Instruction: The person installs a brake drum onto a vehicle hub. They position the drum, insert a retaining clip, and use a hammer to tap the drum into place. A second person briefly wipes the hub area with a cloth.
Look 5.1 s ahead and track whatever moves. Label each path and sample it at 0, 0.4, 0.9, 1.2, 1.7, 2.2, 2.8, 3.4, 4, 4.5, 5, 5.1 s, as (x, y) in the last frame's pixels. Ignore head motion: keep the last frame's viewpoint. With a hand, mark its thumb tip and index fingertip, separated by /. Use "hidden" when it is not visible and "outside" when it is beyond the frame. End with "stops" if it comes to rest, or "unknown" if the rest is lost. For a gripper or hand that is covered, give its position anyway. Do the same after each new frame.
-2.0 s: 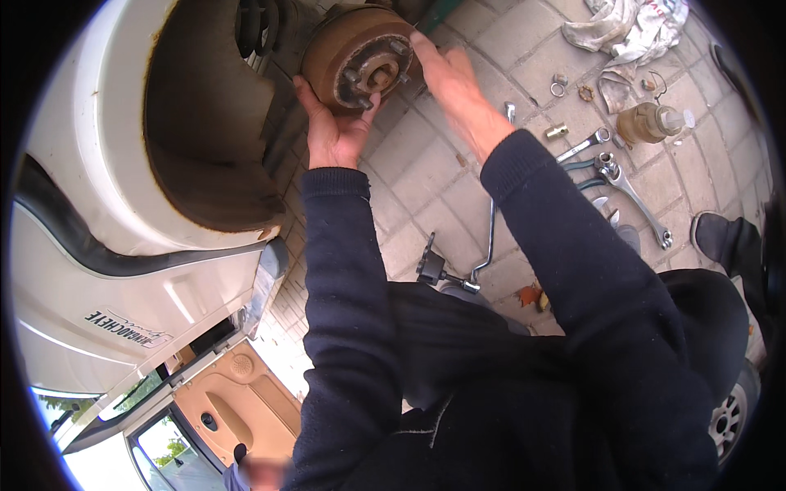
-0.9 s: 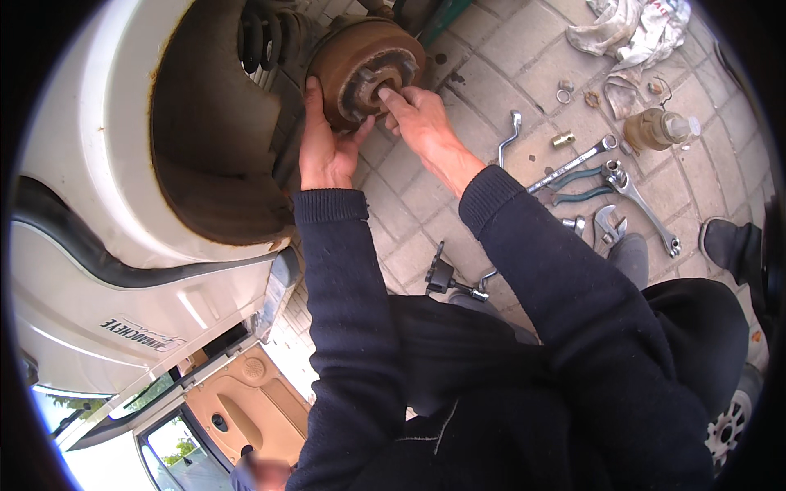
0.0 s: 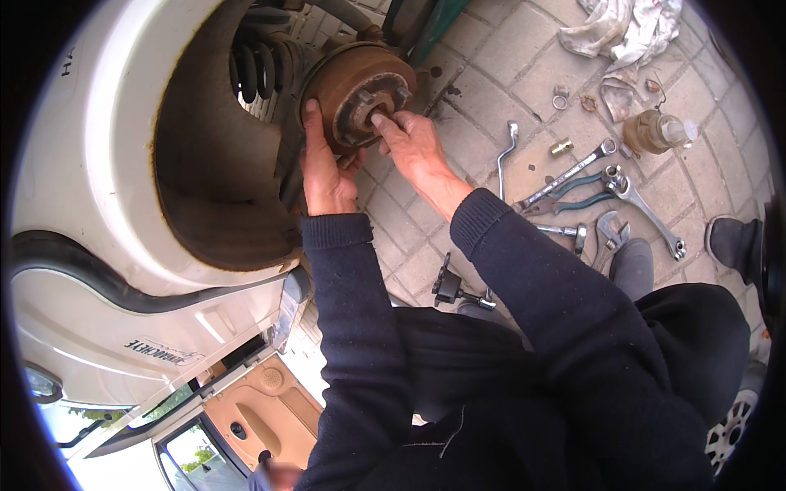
small metal shaft key: (468, 185) (468, 185) (468, 185) (468, 185) (468, 185) (468, 185) hidden hidden (444, 175) (360, 207) (337, 222) (333, 221)
left hand: (309, 102)/(325, 110) (309, 103)/(323, 113) (307, 106)/(322, 106) (310, 105)/(321, 111) (309, 105)/(326, 111) (330, 115)/(307, 113) (344, 112)/(310, 104) (340, 178)/(314, 167) (384, 188)/(374, 172) (387, 179)/(392, 165) (361, 183)/(375, 173) (357, 184)/(373, 174)
right hand: (374, 118)/(378, 135) (399, 99)/(399, 113) (394, 75)/(408, 70) (392, 74)/(403, 70) (391, 73)/(404, 70) (396, 65)/(423, 41) (398, 66)/(420, 50) (476, 168)/(482, 157) (456, 177)/(461, 171) (400, 171)/(395, 168) (388, 175)/(385, 170) (387, 173)/(383, 166)

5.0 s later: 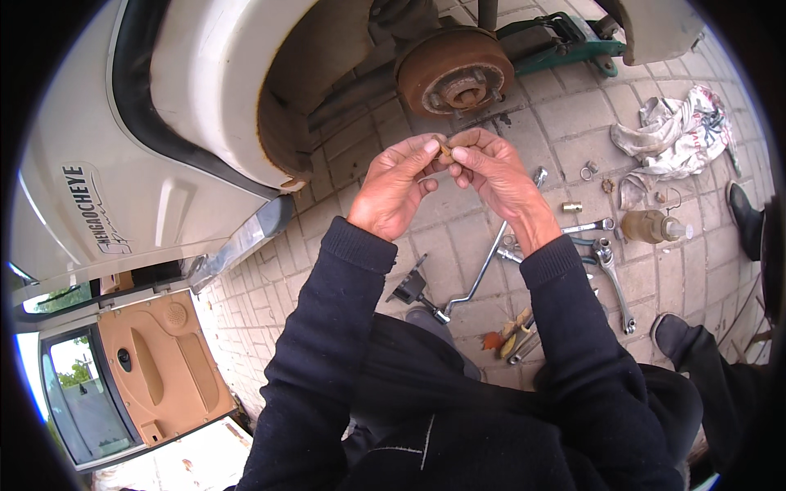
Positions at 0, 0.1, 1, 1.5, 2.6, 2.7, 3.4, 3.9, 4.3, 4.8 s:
small metal shaft key: (445, 151) (443, 147) (465, 143) (494, 134) (495, 96) (494, 96) (494, 95) (494, 96) (498, 99) (513, 99)
left hand: (430, 141)/(443, 141) (428, 140)/(442, 141) (447, 142)/(449, 142) (462, 137)/(460, 130) (428, 90)/(380, 64) (433, 87)/(386, 60) (424, 80)/(397, 52) (423, 81)/(399, 51) stops
right hand: (457, 149)/(451, 144) (458, 146)/(451, 140) (465, 145)/(460, 138) (473, 135)/(470, 138) (479, 101)/(476, 104) (476, 101)/(474, 104) (473, 102)/(469, 105) (475, 102)/(467, 107) (474, 105)/(467, 112) (485, 104)/(477, 106)

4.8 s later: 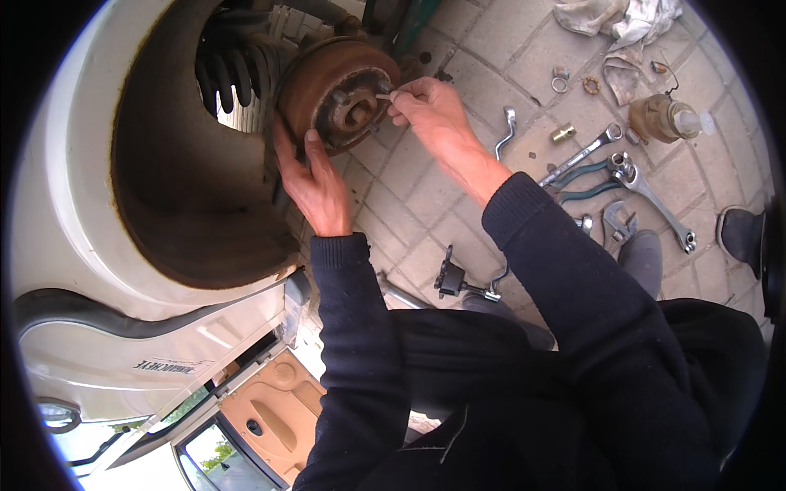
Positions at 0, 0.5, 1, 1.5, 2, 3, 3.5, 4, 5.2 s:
small metal shaft key: (382, 96) (399, 67) (386, 61) (390, 60) (390, 63) (369, 112) stops
left hand: (311, 130)/(280, 114) (270, 125)/(293, 113) (270, 122)/(298, 106) (270, 118)/(293, 112) (269, 116)/(292, 108) (273, 113)/(298, 108) stops
right hand: (391, 96)/(392, 98) (409, 68)/(403, 72) (396, 63)/(387, 68) (392, 69)/(389, 71) (391, 70)/(387, 75) (376, 114)/(381, 112) (371, 114)/(376, 108) (373, 107)/(373, 108) (368, 113)/(372, 111)

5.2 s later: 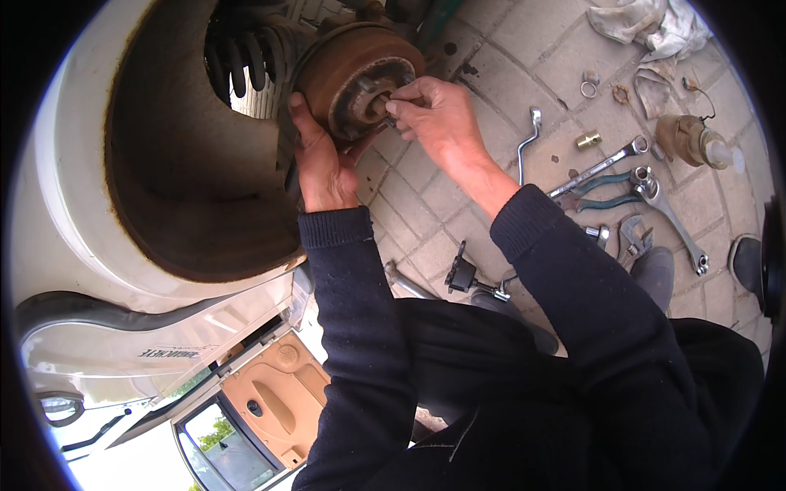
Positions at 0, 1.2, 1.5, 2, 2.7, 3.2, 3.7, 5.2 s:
small metal shaft key: (384, 101) (386, 103) (386, 101) (395, 98) (397, 98) (411, 98) (388, 100) (391, 107)
right hand: (389, 103)/(393, 101) (393, 107)/(392, 99) (396, 106)/(397, 95) (404, 112)/(401, 94) (406, 104)/(402, 89) (415, 108)/(418, 89) (390, 106)/(394, 98) (397, 112)/(398, 112)

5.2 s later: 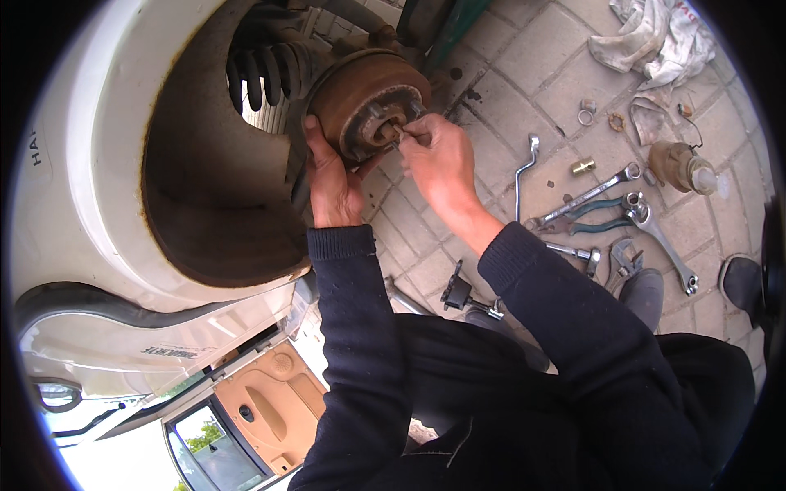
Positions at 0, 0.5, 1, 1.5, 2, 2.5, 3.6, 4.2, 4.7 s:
left hand: (304, 117)/(330, 111) (304, 119)/(331, 113) (304, 119)/(331, 113) (304, 118)/(330, 115) (304, 118)/(331, 112) (304, 116)/(332, 110) (303, 117)/(332, 111) (303, 116)/(329, 111) (344, 128)/(305, 115)
right hand: (403, 135)/(404, 135) (405, 137)/(411, 133) (400, 139)/(407, 137) (399, 134)/(402, 128) (401, 134)/(400, 124) (402, 133)/(399, 124) (400, 129)/(394, 128) (402, 145)/(402, 136) (432, 144)/(431, 140)

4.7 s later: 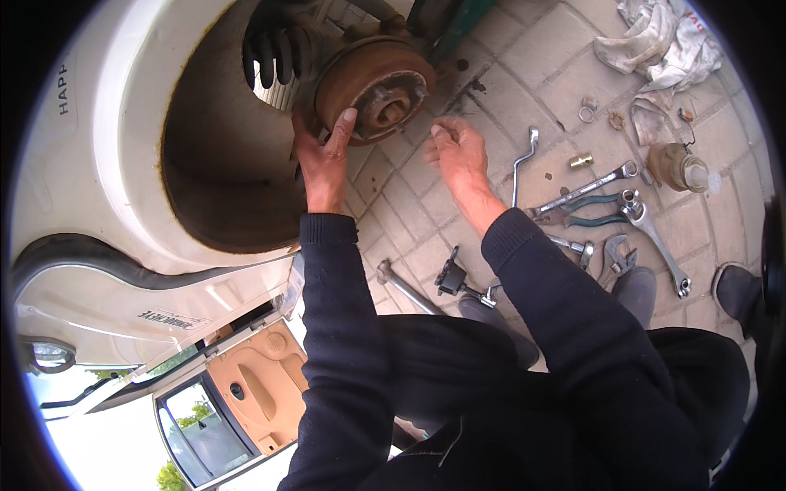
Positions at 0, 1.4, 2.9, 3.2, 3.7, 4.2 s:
rusty brake drum: (375, 91) (375, 88) hidden hidden (392, 80) (388, 78)
black metal drum puller: (452, 276) (452, 276) (452, 276) (463, 276) (480, 273) (640, 306)
left hand: (351, 108)/(314, 95) (402, 121)/(306, 92) (410, 94)/(328, 66) (411, 92)/(329, 65) stops
right hand: (435, 130)/(434, 126) (410, 188)/(407, 186) (468, 270)/(479, 262) (480, 289)/(483, 283) (505, 292)/(514, 278) (652, 327)/(661, 321)

